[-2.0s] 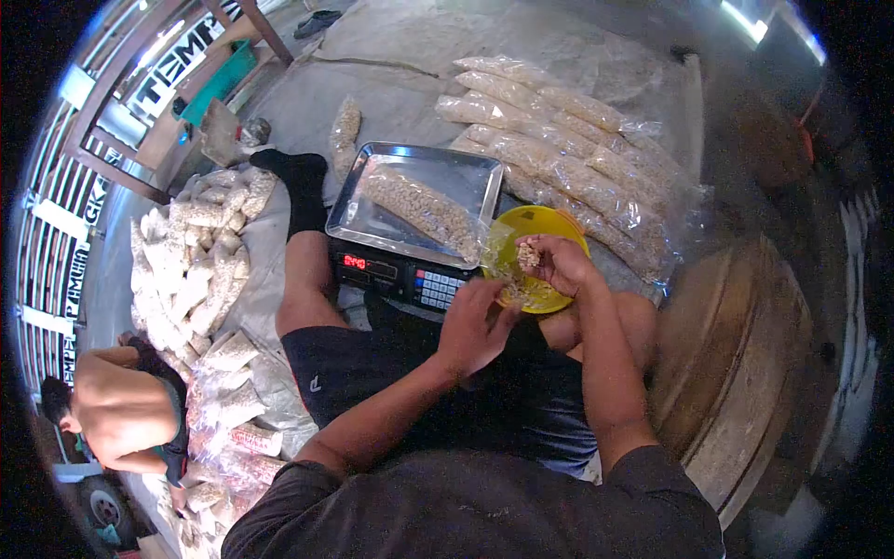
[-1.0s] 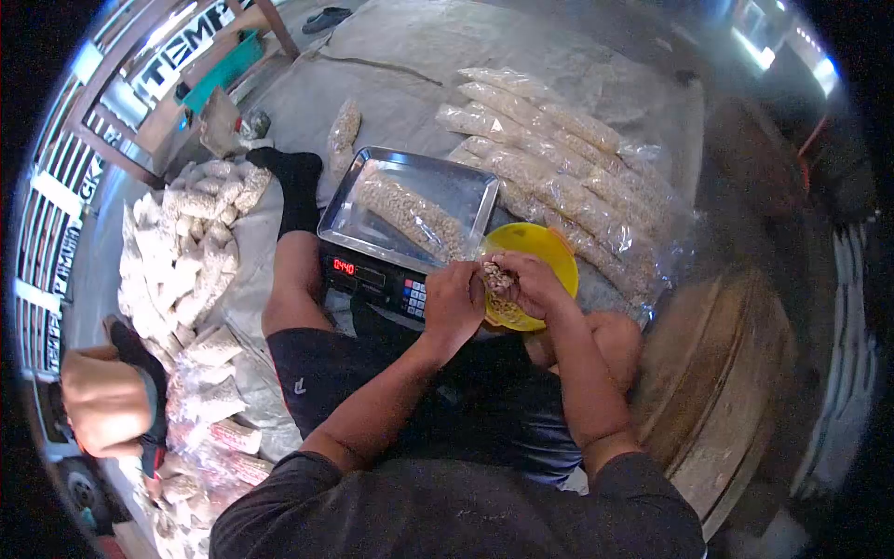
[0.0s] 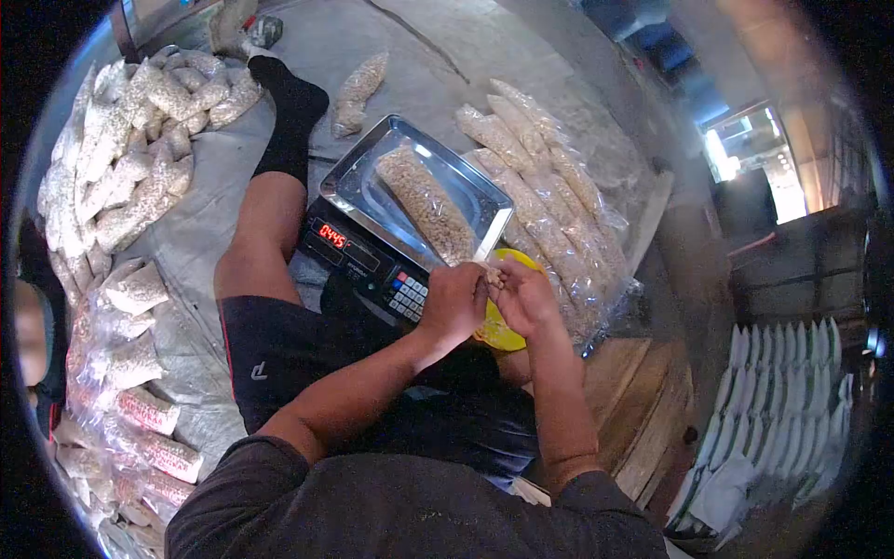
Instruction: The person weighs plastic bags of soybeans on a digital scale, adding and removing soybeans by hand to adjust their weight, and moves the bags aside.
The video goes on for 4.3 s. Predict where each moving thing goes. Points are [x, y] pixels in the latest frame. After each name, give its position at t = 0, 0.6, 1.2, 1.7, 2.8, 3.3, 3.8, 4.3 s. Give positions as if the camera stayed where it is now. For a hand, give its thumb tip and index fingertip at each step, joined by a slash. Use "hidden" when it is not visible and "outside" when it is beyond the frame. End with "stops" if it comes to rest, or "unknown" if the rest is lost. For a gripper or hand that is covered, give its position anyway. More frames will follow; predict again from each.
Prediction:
left hand: [484, 282]/[483, 279] [488, 275]/[486, 266] [491, 334]/[477, 350] [486, 321]/[478, 338] [483, 350]/[468, 355] [486, 364]/[468, 364] [483, 356]/[466, 356] [482, 327]/[476, 341]
right hand: [503, 260]/[487, 264] [548, 275]/[543, 268] [487, 299]/[487, 288] [498, 308]/[497, 304] [528, 292]/[526, 288] [543, 280]/[532, 276] [488, 291]/[490, 280] [480, 313]/[482, 303]

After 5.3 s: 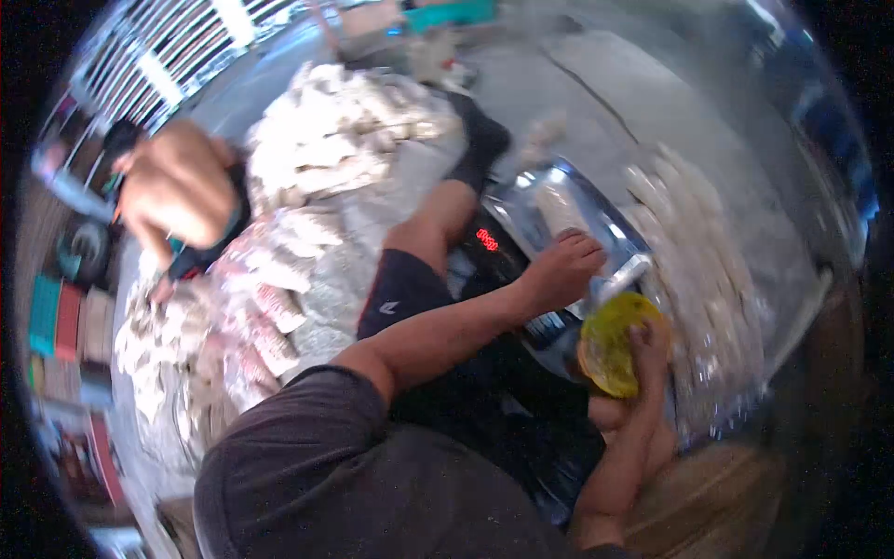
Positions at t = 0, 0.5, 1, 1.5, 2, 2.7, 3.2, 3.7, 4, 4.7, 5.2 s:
clear plastic bag of soybeans: [562, 217] [384, 183] [144, 385] hidden hidden hidden hidden hidden hidden hidden hidden
clear plastic bag of soybeans: [657, 203] [657, 203] [657, 203] [657, 203] [657, 203] [665, 209] [690, 297] [579, 238] stops
left hand: [591, 277]/[602, 263] [273, 181]/[271, 171] [116, 374]/[115, 369] [231, 328]/[226, 326] [399, 232]/[393, 220] [455, 187]/[435, 174] [461, 196]/[442, 184] [456, 208]/[438, 193] [489, 286]/[476, 251] [596, 349]/[591, 370] [597, 365]/[591, 371]
right hand: [631, 328]/[643, 318] [642, 328]/[642, 326] [628, 336]/[630, 331] [662, 304]/[673, 292] [645, 317]/[650, 320] [697, 220]/[697, 231] [739, 206]/[723, 229] [660, 302]/[651, 299] [630, 330]/[639, 324] [594, 353]/[605, 345] [621, 325]/[615, 320]

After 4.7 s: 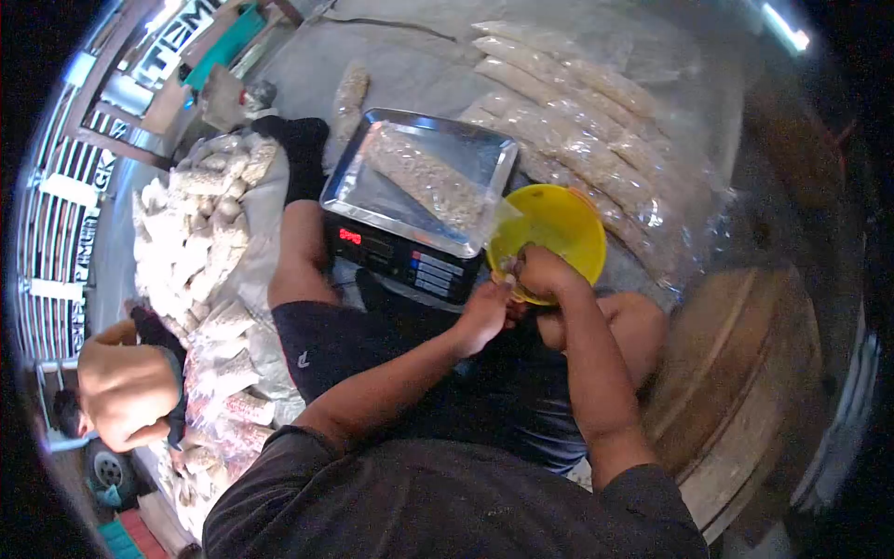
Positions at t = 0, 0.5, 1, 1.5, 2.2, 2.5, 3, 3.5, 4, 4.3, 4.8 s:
left hand: [510, 274]/[520, 295] [517, 292]/[520, 297] [506, 247]/[496, 222] [490, 232]/[490, 224] [493, 239]/[495, 227] [473, 230]/[473, 220] [455, 230]/[454, 219] [509, 318]/[504, 339] [515, 326]/[498, 363] [515, 323]/[499, 356] [506, 319]/[499, 365]
right hand: [517, 273]/[526, 257] [520, 235]/[513, 232] [528, 214]/[525, 229] [500, 230]/[503, 241] [505, 234]/[494, 230] [482, 188]/[463, 196] [456, 194]/[471, 205] [516, 233]/[523, 226] [531, 240]/[542, 223] [515, 257]/[519, 252] [511, 261]/[520, 248]

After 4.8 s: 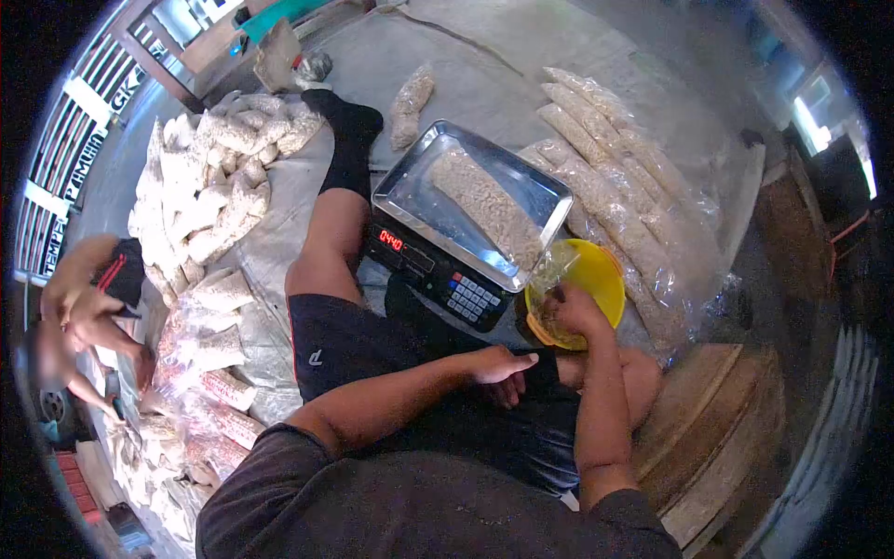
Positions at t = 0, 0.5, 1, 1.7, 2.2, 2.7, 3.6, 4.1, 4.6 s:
yellow plastic bowl: [574, 293] [574, 293] [575, 294] [574, 296] [575, 298] [575, 298] [575, 298] [574, 294] [684, 250]
left hand: [535, 354]/[516, 395] [534, 332]/[539, 351] [538, 325]/[545, 340] [535, 331]/[540, 348] [564, 301]/[558, 289] [550, 280]/[547, 275] [519, 253]/[516, 250] [538, 378]/[527, 376] [518, 422]/[499, 405]
right hand: [547, 302]/[554, 292] [558, 302]/[560, 292] [569, 302]/[572, 290] [557, 293]/[556, 293] [598, 269]/[581, 270] [577, 261]/[562, 258] [545, 233]/[541, 243] [612, 300]/[623, 297] [739, 272]/[748, 274]

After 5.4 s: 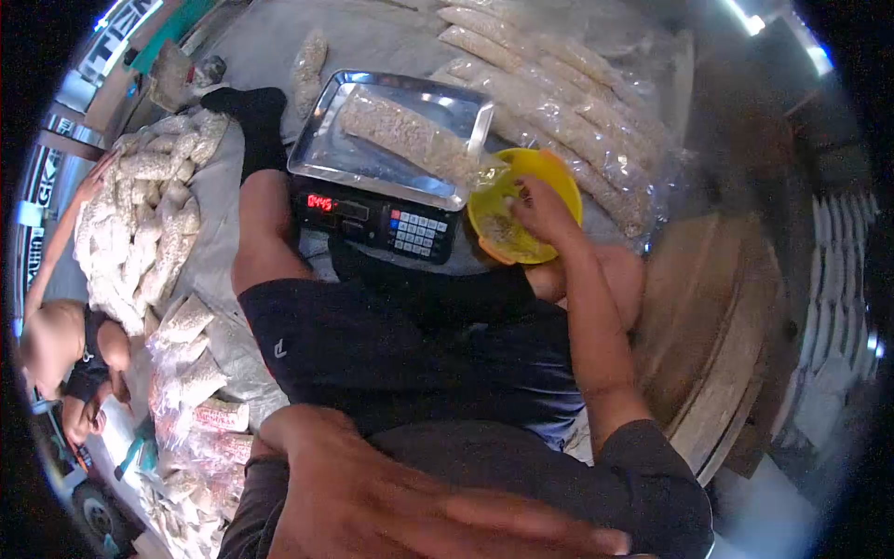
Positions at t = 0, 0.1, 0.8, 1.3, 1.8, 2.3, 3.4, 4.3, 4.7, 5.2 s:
clear plastic bag of soybeans: [408, 137] [408, 137] [408, 137] [391, 128] [389, 133] [203, 511] hidden hidden hidden hidden
clear plastic bag of soybeans: [492, 31] [492, 31] [492, 31] [492, 31] [492, 31] [492, 31] [492, 31] [492, 31] [487, 26] [607, 94]
left hand: outside outside [489, 243]/[497, 262] [469, 193]/[454, 151] [332, 116]/[319, 103] [169, 549]/[166, 544] [165, 340]/[202, 212] [473, 322]/[467, 328] [470, 294]/[470, 296] [480, 315]/[471, 307]
right hand: [516, 198]/[522, 184] [485, 221]/[487, 208] [498, 243]/[497, 231] [516, 216]/[521, 212] [518, 189]/[518, 177] [541, 186]/[547, 177] [522, 188]/[536, 175] [535, 86]/[541, 87] [525, 26]/[535, 36] outside

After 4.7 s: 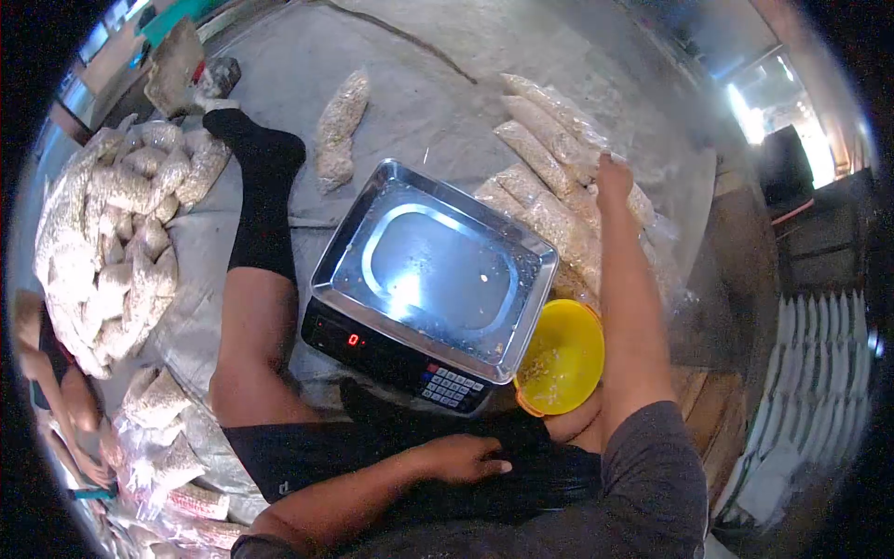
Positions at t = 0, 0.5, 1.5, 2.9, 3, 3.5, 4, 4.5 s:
clear plastic bag of soybeans: [550, 134] [681, 308] [456, 269] stops
left hand: [510, 470]/[495, 453] [511, 480]/[494, 461] [518, 442]/[505, 445] [527, 400]/[528, 410] stops
right hand: [595, 154]/[598, 164] [729, 180]/[729, 187] [537, 354]/[539, 341] [530, 380]/[532, 367] [532, 379]/[532, 367] [556, 382]/[555, 373] [535, 388]/[533, 368] [530, 381]/[533, 368]

